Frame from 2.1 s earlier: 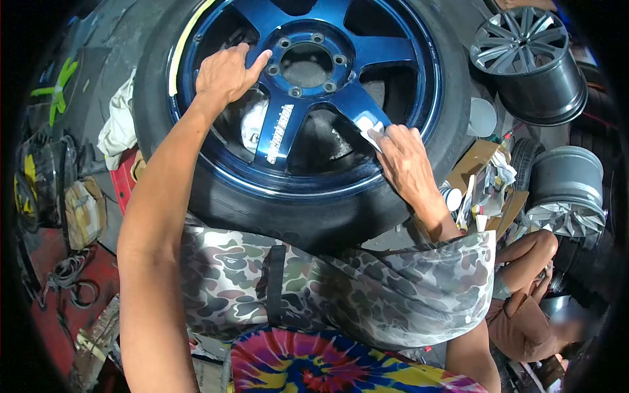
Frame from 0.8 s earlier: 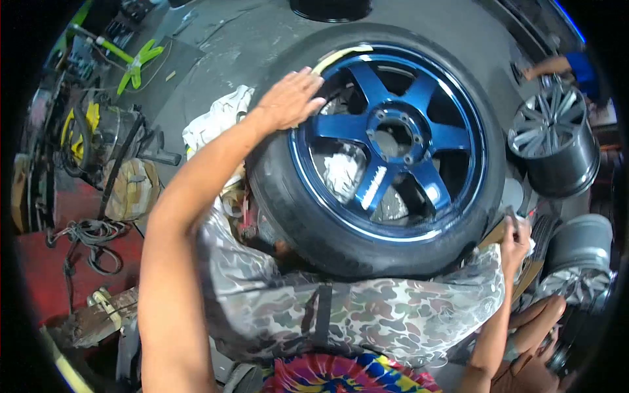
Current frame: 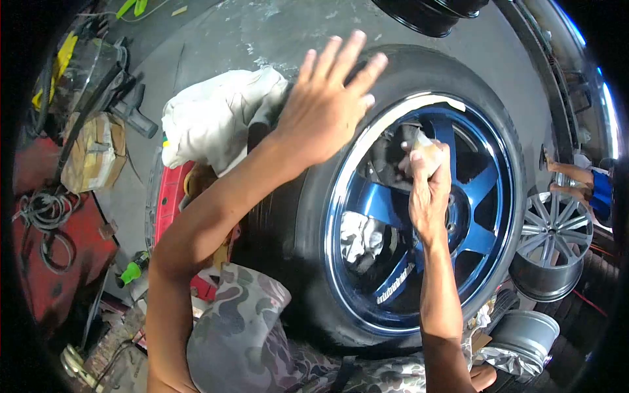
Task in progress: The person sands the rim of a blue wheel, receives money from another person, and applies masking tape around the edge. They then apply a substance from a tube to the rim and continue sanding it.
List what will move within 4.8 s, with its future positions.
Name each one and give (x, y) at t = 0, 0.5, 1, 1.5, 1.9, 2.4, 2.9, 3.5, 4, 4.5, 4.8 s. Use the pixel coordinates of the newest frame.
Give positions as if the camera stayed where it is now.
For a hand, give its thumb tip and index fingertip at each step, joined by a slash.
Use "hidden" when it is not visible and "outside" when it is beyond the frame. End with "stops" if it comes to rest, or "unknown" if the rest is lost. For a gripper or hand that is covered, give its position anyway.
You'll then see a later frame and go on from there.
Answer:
folded gray-white sandpaper: (420, 140) (382, 158) (381, 142) (379, 147) (369, 158) (365, 158) (365, 152) (367, 156) (370, 151) (370, 149) (367, 153)
left hand: (371, 104)/(381, 71) (367, 94)/(346, 51) stops
right hand: (413, 150)/(415, 146) (383, 165)/(377, 134) (383, 157)/(369, 128) (379, 160)/(367, 128) (374, 163)/(360, 133) (360, 158)/(361, 137) (357, 149)/(363, 139) (362, 147)/(366, 141) (364, 142)/(369, 133) (365, 144)/(370, 130) (362, 147)/(367, 132)

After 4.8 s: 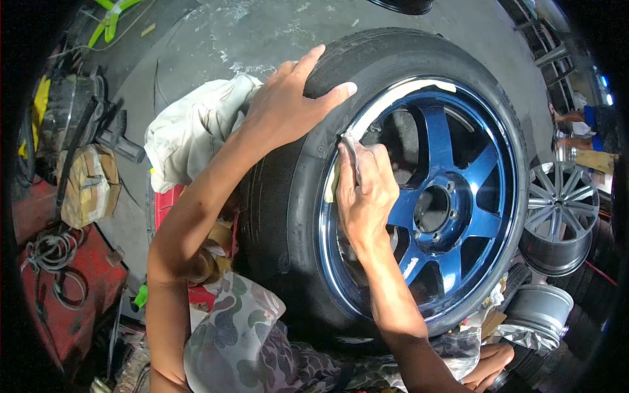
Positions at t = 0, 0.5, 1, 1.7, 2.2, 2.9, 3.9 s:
folded gray-white sandpaper: (352, 155) (350, 156) (355, 149) (402, 203) (406, 176) (374, 140) (350, 156)
left hand: (345, 91)/(314, 48) (348, 92)/(314, 45) (348, 93)/(313, 47) (350, 121)/(347, 47) (337, 162)/(350, 131) (326, 177)/(318, 110) (325, 180)/(308, 106)
right hand: (346, 149)/(349, 132) (346, 146)/(349, 133) (348, 151)/(349, 136) (381, 193)/(390, 188) (394, 174)/(399, 172) (370, 153)/(367, 131) (360, 159)/(343, 138)

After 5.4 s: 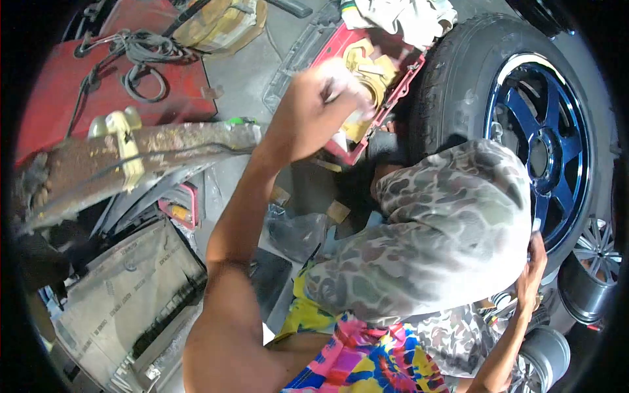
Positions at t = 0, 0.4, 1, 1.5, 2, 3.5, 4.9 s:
purple sandpaper: hidden hidden hidden (340, 78) (470, 87) (512, 66) (516, 76)
left hand: (355, 94)/(344, 97) (283, 183)/(278, 178) (350, 93)/(340, 87) (337, 85)/(328, 83) (459, 103)/(452, 105) (502, 38)/(506, 27) (502, 39)/(506, 30)
right hand: (524, 235)/(524, 237) (527, 298)/(525, 299) (531, 343)/(531, 338) (564, 295)/(562, 293) (491, 107)/(499, 78) (515, 78)/(512, 58) (511, 68)/(515, 61)

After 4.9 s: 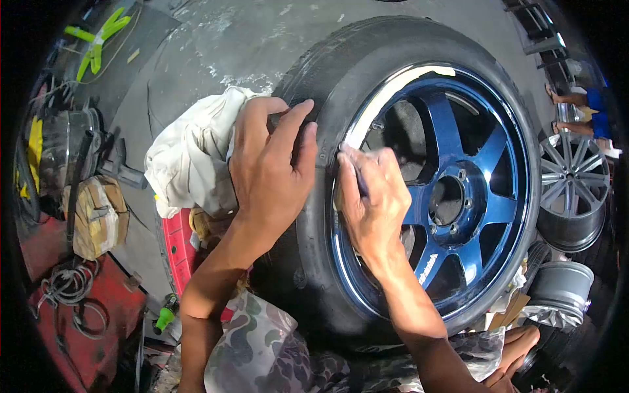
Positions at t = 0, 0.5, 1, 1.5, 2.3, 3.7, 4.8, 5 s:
purple sandpaper: (358, 175) (360, 177) (360, 177) (361, 171) (350, 145) (347, 141) (354, 131) (353, 131)
right hand: (346, 162)/(347, 146) (347, 157)/(349, 143) (348, 155)/(351, 141) (349, 156)/(350, 143) (370, 157)/(350, 135) (365, 151)/(345, 137) (368, 142)/(350, 125) (365, 146)/(348, 129)

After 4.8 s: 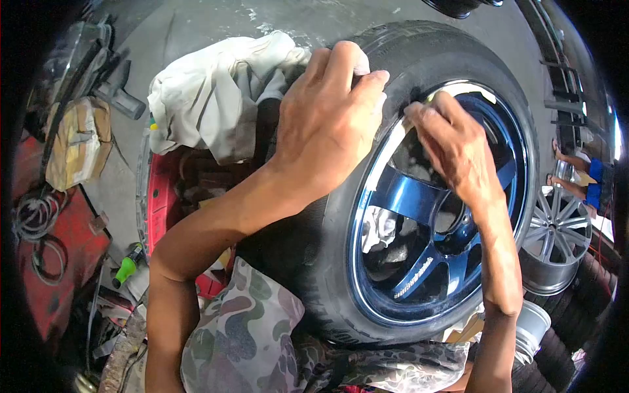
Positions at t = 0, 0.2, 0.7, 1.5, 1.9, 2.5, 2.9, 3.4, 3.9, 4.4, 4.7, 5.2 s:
purple sandpaper: (411, 118) (411, 118) (405, 127) (401, 133) (409, 120) (449, 179) (450, 175) (439, 165) (429, 147) (423, 143) (422, 144) (430, 138)
right hand: (420, 133)/(411, 110) (416, 136)/(408, 114) (412, 144)/(404, 120) (399, 143)/(406, 123) (407, 141)/(409, 117) (440, 158)/(442, 158) (440, 158)/(449, 164) (429, 150)/(433, 143) (413, 126)/(408, 129) (403, 120)/(404, 133) (402, 120)/(404, 136) (406, 115)/(407, 133)

